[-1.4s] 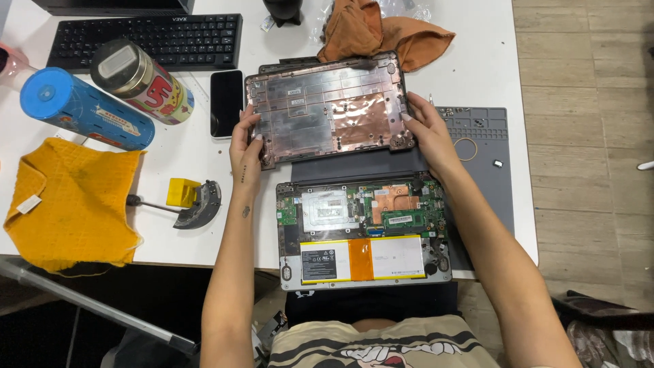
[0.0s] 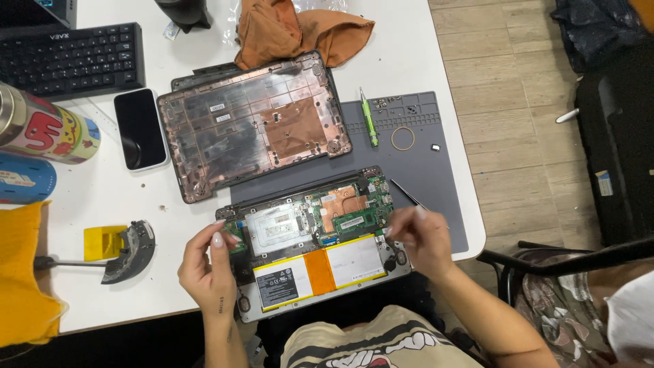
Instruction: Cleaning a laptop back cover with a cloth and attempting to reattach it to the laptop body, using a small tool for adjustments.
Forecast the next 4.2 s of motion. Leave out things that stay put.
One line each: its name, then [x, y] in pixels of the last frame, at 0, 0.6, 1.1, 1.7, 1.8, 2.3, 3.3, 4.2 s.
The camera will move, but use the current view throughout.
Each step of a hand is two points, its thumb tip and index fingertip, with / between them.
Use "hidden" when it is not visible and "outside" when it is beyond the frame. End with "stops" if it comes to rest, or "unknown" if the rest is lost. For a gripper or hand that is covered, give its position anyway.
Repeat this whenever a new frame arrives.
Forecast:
green precision screwdriver: [369, 120] [369, 120] [369, 120] [369, 120] [369, 113] [413, 133] [390, 145] [474, 157]
left hand: [218, 237]/[221, 224] [292, 218]/[301, 208] [325, 198]/[330, 191] [350, 184]/[350, 180] [350, 183]/[350, 178] [337, 173]/[340, 165] [326, 241]/[333, 234] [375, 118]/[375, 117]
right hand: [420, 210]/[393, 234] [436, 206]/[434, 204] [418, 206]/[424, 202] [369, 136]/[388, 130] [367, 132]/[384, 129] [422, 151]/[420, 131] [414, 166]/[419, 164] [462, 139]/[460, 148]

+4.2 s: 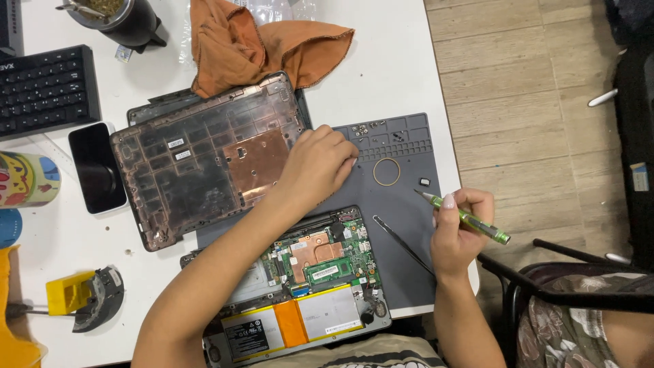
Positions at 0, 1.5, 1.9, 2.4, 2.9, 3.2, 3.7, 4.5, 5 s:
green precision screwdriver: [465, 218] [485, 229] [485, 230] [485, 226] [484, 225] [484, 223] [475, 231] [422, 325] [451, 288]
tiny screw: hidden hidden hidden hidden hidden hidden [413, 196] [366, 302] [406, 263]
left hand: [351, 159]/[351, 157] [393, 134]/[400, 130] [395, 127]/[403, 128] [398, 130]/[402, 129] [403, 122]/[406, 127] [409, 123]/[405, 123] [408, 193]/[412, 191] [355, 312]/[359, 302] [281, 346]/[282, 332]
right hand: [451, 193]/[450, 201] [470, 210]/[456, 210] [470, 211]/[457, 211] [470, 209]/[458, 209] [469, 208]/[458, 209] [470, 204]/[455, 205] [460, 232]/[455, 218] [415, 323]/[410, 311] [451, 285]/[440, 268]

